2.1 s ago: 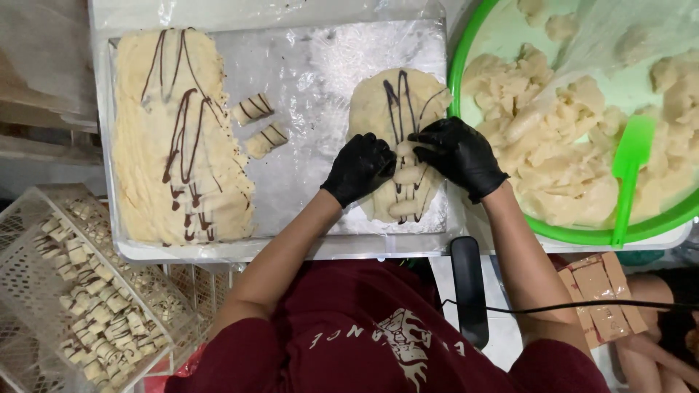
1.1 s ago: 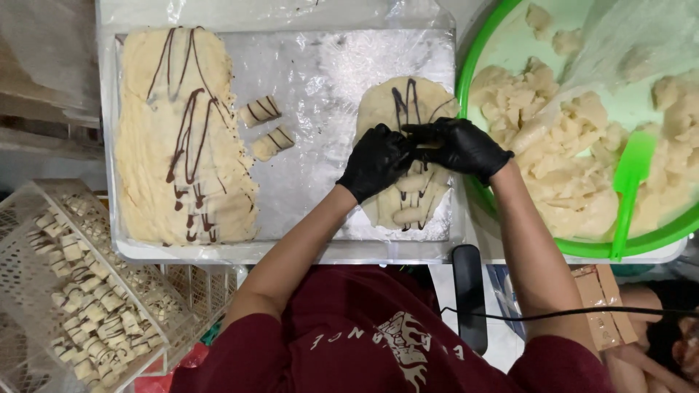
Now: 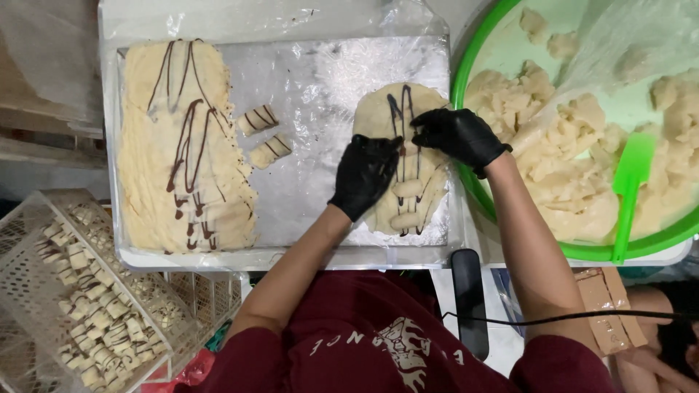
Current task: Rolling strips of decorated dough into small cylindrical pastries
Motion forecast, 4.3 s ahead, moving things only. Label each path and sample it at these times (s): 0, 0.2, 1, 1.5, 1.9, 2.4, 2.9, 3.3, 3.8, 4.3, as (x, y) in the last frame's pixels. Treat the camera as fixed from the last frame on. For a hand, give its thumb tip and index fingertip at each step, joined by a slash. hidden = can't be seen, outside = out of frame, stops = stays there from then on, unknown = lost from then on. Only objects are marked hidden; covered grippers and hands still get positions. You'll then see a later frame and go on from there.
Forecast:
left hand: (392, 155)/(396, 141) (404, 164)/(409, 143) (372, 142)/(377, 125) (413, 169)/(402, 141) (418, 173)/(401, 139) (421, 175)/(401, 139) (415, 171)/(410, 138) (422, 175)/(418, 140) (413, 181)/(409, 149) (392, 151)/(408, 128)
right hand: (410, 134)/(414, 121) (425, 130)/(423, 110) (420, 151)/(427, 138) (420, 163)/(427, 131) (412, 170)/(425, 132) (418, 169)/(425, 129) (413, 173)/(412, 136) (435, 145)/(455, 138) (418, 157)/(427, 146) (404, 174)/(408, 159)

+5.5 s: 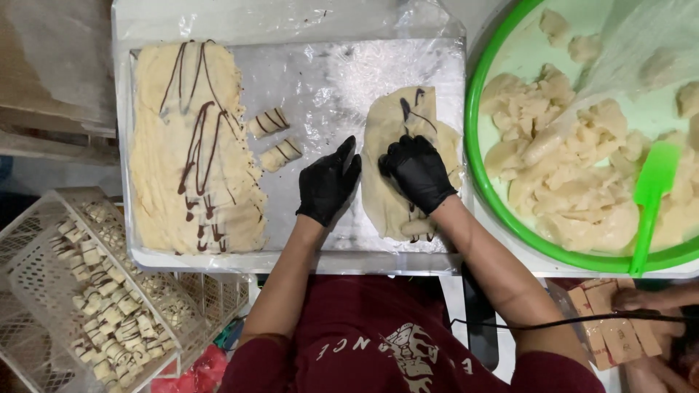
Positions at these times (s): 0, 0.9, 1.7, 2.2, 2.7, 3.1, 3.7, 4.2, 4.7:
chocolate-striped dough sheet: (408, 123) (419, 118) (420, 119) (420, 122) (422, 122) (426, 122) (423, 116) (421, 114) (423, 96)
left hand: (355, 159)/(352, 139) (423, 126)/(426, 116) (417, 137)/(426, 125) (389, 109)/(389, 100) (406, 94)/(394, 101) (407, 124)/(413, 103) (422, 153)/(426, 133) (420, 139)/(424, 120) (410, 116)/(416, 99)
right hand: (384, 166)/(394, 164) (421, 156)/(433, 158) (428, 154)/(441, 158) (448, 138)/(460, 142) (439, 103)/(452, 99) (445, 121)/(449, 110) (432, 147)/(435, 131) (424, 138)/(427, 121) (423, 102)/(425, 90)

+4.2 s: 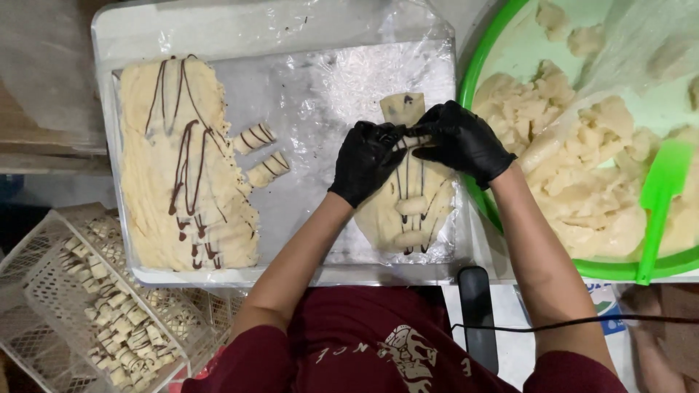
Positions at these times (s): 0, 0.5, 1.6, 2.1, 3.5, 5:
chocolate-striped dough sheet: (406, 123) (408, 105) (239, 103) (239, 113) stops
left hand: (407, 148)/(411, 128) (396, 124)/(402, 107) (250, 110)/(241, 87) (391, 230)/(381, 227) (405, 219)/(416, 203) (380, 206)/(383, 193)
right hand: (410, 148)/(414, 130) (408, 111)/(410, 97) (519, 163)/(538, 177) (431, 227)/(439, 216) (446, 213)/(454, 198) (427, 227)/(430, 224)

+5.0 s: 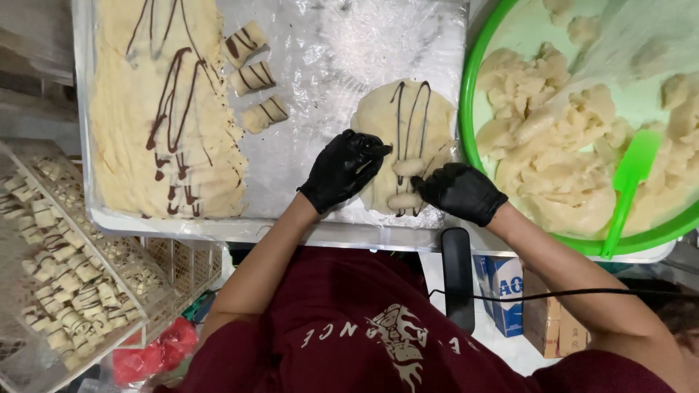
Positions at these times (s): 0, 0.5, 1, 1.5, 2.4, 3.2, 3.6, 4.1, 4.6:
left hand: (385, 159)/(389, 146) (409, 181)/(414, 155) (413, 177)/(419, 152) (406, 152)/(403, 141) (394, 147)/(391, 139) (422, 192)/(404, 149) (422, 193)/(402, 149) (418, 185)/(410, 148) (417, 188)/(405, 148)
right hand: (423, 191)/(426, 189) (421, 191)/(431, 178) (421, 180)/(431, 175) (420, 162)/(423, 145) (423, 169)/(423, 150) (405, 192)/(427, 144) (412, 186)/(426, 141) (411, 186)/(409, 150) (440, 155)/(456, 161)

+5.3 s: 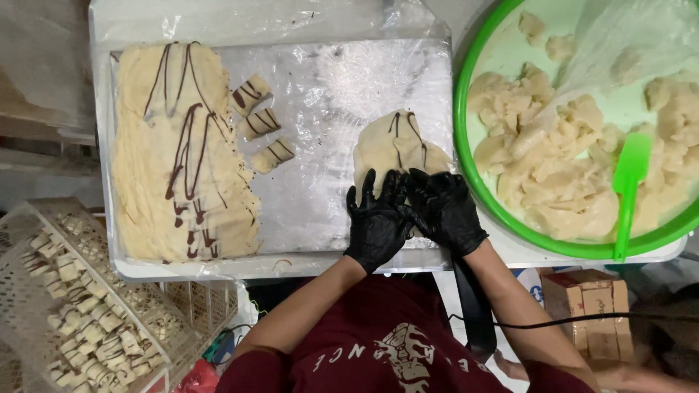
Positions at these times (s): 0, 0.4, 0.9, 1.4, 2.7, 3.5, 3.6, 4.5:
left hand: (412, 214)/(407, 177) (395, 167)/(390, 156) (407, 128)/(397, 120) (411, 112)/(403, 99) (361, 187)/(363, 163) (379, 188)/(380, 177) (384, 184)/(385, 173) (400, 193)/(407, 173)
right hand: (404, 204)/(407, 175) (400, 215)/(397, 195) (403, 208)/(401, 186) (407, 206)/(402, 186) (381, 200)/(390, 191) (410, 179)/(426, 166) (410, 182)/(429, 168) (410, 185)/(414, 165)

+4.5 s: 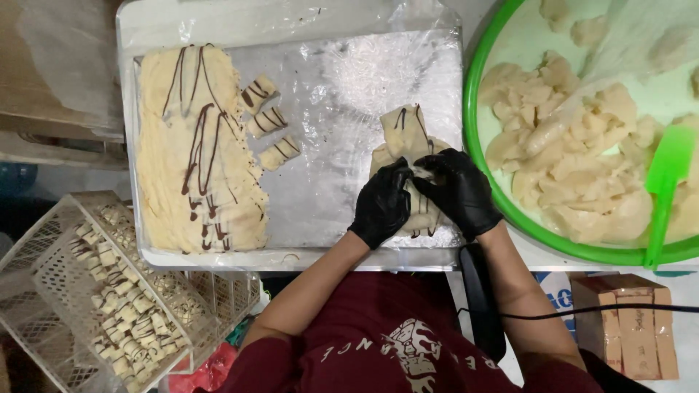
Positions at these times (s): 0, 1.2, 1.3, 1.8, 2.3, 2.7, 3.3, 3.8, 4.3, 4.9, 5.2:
left hand: (404, 189)/(411, 168) (396, 123)/(386, 99) (396, 121)/(384, 104) (387, 138)/(384, 122) (386, 134)/(384, 125) (386, 129)/(382, 114) (390, 123)/(381, 112) (386, 142)/(389, 131) (414, 191)/(412, 169) (388, 126)/(373, 123) (393, 119)/(383, 118)
right hand: (412, 181)/(417, 160) (408, 179)/(418, 165) (407, 179)/(418, 164) (404, 173)/(416, 159) (402, 172)/(418, 157) (401, 168)/(420, 152) (399, 166)/(421, 151) (400, 164)/(425, 148) (407, 146)/(428, 134) (428, 159)/(429, 147) (417, 179)/(422, 161)

